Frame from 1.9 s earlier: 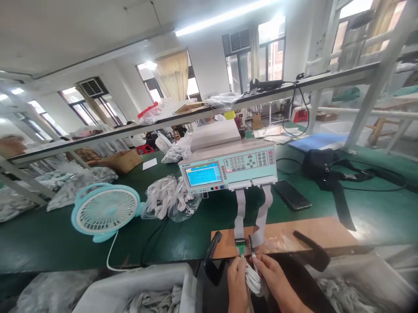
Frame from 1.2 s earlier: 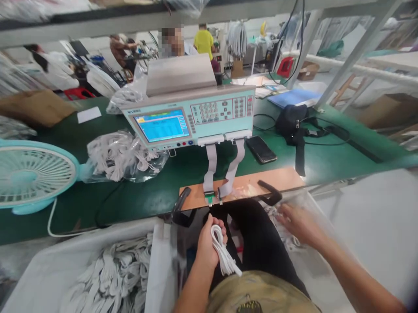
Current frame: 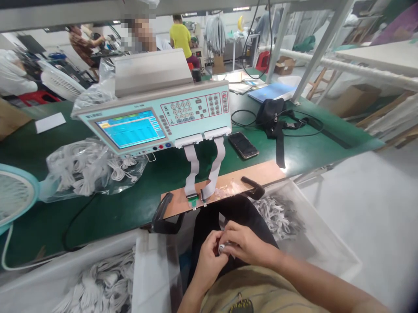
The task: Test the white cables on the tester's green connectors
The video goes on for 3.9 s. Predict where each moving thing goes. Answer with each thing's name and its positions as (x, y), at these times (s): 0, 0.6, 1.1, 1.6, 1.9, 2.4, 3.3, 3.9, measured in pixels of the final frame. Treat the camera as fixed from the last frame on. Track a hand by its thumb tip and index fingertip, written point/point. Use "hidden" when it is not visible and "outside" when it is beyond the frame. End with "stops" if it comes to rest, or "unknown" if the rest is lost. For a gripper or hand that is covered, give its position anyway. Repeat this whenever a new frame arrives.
coiled white cable: (223, 249) (232, 249) (215, 238) (213, 231) (214, 232) (206, 232) (200, 229) (200, 227)
left hand: (229, 249)/(230, 239) (229, 244)/(227, 244) (209, 226)/(210, 232) (205, 221)/(209, 224) (207, 221)/(209, 223) (200, 219)/(205, 225) (196, 212)/(201, 219) outside/(104, 311)
right hand: (226, 247)/(224, 245) (230, 228)/(230, 236) (211, 224)/(212, 228) (203, 214)/(210, 222) (204, 213)/(211, 220) (201, 210)/(203, 218) (199, 211)/(202, 217) (200, 214)/(201, 212)

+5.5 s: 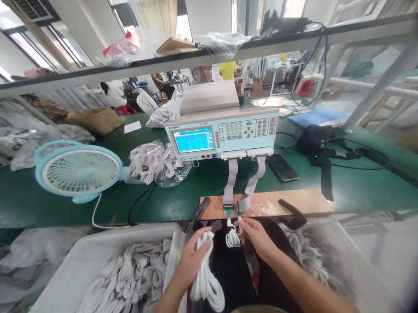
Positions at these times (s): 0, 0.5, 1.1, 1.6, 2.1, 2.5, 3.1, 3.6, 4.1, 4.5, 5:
coiled white cable: (210, 280) (232, 272) (259, 278) (259, 268) (242, 242) (242, 239) (243, 244) (243, 245) (239, 237) (240, 238) (248, 256)
coiled white cable: (199, 278) (222, 257) (252, 289) (237, 291) (232, 277) (232, 276) (229, 272) (245, 268) (236, 258) (235, 256) (247, 286)
left hand: (208, 239)/(206, 230) (234, 223)/(234, 227) (251, 238)/(255, 246) (244, 242)/(246, 237) (236, 230)/(235, 231) (235, 228)/(235, 229) (231, 224)/(235, 227) (231, 223)/(235, 225) (233, 220)/(236, 229) (233, 221)/(235, 227) (237, 228)/(240, 237)
right hand: (239, 221)/(236, 227) (238, 224)/(241, 233) (276, 248)/(275, 250) (257, 246)/(258, 251) (242, 225)/(245, 231) (242, 224)/(245, 231) (240, 222)/(245, 230) (240, 222)/(242, 228) (240, 220)/(238, 227) (240, 222)/(237, 226) (245, 230)/(249, 240)

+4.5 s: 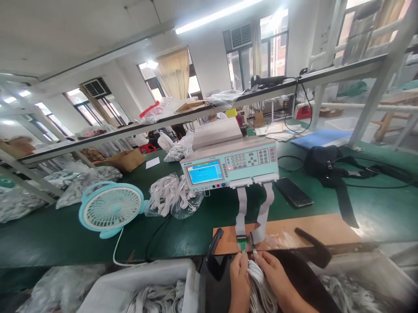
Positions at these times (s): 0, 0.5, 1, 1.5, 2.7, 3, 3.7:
coiled white cable: (257, 276) (269, 301) hidden hidden hidden hidden hidden
coiled white cable: (255, 301) outside outside outside (263, 294) (260, 283) (258, 275)
left hand: (248, 255)/(251, 263) (253, 264)/(258, 276) (262, 270)/(272, 282) outside/(277, 302) (258, 274)/(256, 273) (254, 277)/(254, 268) (248, 261)/(252, 264)
right hand: (254, 255)/(253, 262) (261, 265)/(268, 279) (293, 311)/outside outside/(286, 312) (260, 263)/(259, 272) (258, 257)/(259, 267) (253, 251)/(257, 263)

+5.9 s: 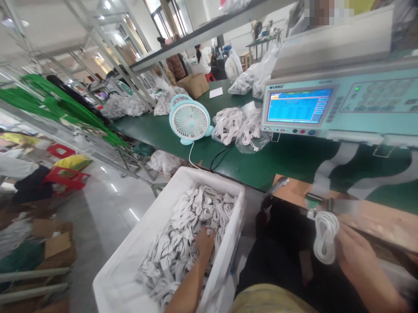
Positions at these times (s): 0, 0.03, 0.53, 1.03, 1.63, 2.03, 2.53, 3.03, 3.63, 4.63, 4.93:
coiled white cable: (325, 237) (325, 236) (325, 235) (329, 237) (365, 282) hidden hidden hidden hidden hidden hidden
coiled white cable: hidden hidden (208, 217) (243, 235) (337, 285) (370, 287) (341, 279) (329, 265) (331, 259) (328, 241) (326, 238)
coiled white cable: hidden hidden hidden hidden (318, 295) outside (316, 299) (317, 300) (322, 294) (305, 265) (304, 263)
right hand: (322, 227)/(324, 223) (322, 227)/(325, 222) (326, 224)/(324, 221) (340, 221)/(331, 231) (374, 262)/(376, 278) (385, 309)/(381, 281) (357, 284)/(355, 285) (341, 270)/(337, 274) (348, 253)/(344, 254) (337, 225)/(332, 232) (336, 224)/(333, 232)

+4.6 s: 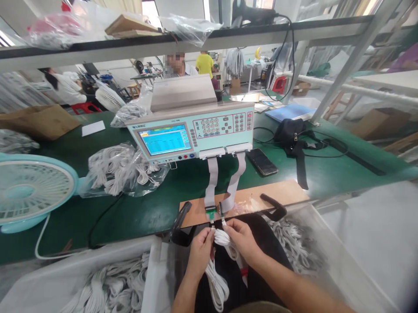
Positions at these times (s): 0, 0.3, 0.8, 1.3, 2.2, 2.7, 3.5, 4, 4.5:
coiled white cable: (217, 284) (215, 283) (213, 279) (222, 275) (231, 275) (234, 266) (220, 257) (223, 253) (235, 264)
left hand: (215, 230)/(217, 237) (215, 229)/(215, 242) (214, 229)/(216, 239) (213, 226)/(216, 236) (213, 225)/(218, 233) (212, 225)/(219, 225) (212, 222)/(217, 229) (215, 225)/(221, 233) (223, 233)/(231, 243)
right hand: (223, 225)/(226, 232) (223, 226)/(226, 232) (222, 224)/(226, 230) (221, 223)/(224, 229) (221, 222)/(222, 230) (221, 223)/(223, 229) (219, 227)/(220, 230) (219, 231)/(224, 237) (264, 252)/(258, 239)

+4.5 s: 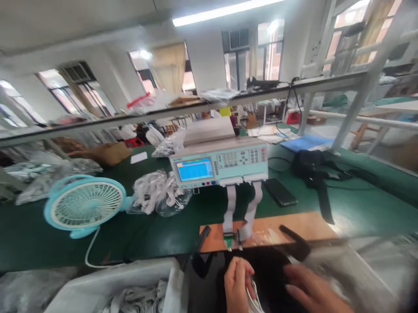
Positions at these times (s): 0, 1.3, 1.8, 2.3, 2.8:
coiled white cable: (253, 297) (246, 290) (245, 278) (244, 271) (246, 274)
left hand: (240, 259)/(249, 274) (239, 268)/(240, 278) (238, 258)/(239, 266) (236, 258)/(237, 259) (233, 254)/(238, 264)
right hand: (286, 291)/(279, 275) (251, 277)/(250, 281) (243, 261)/(247, 270) (240, 252)/(242, 263) (238, 249)/(242, 260)

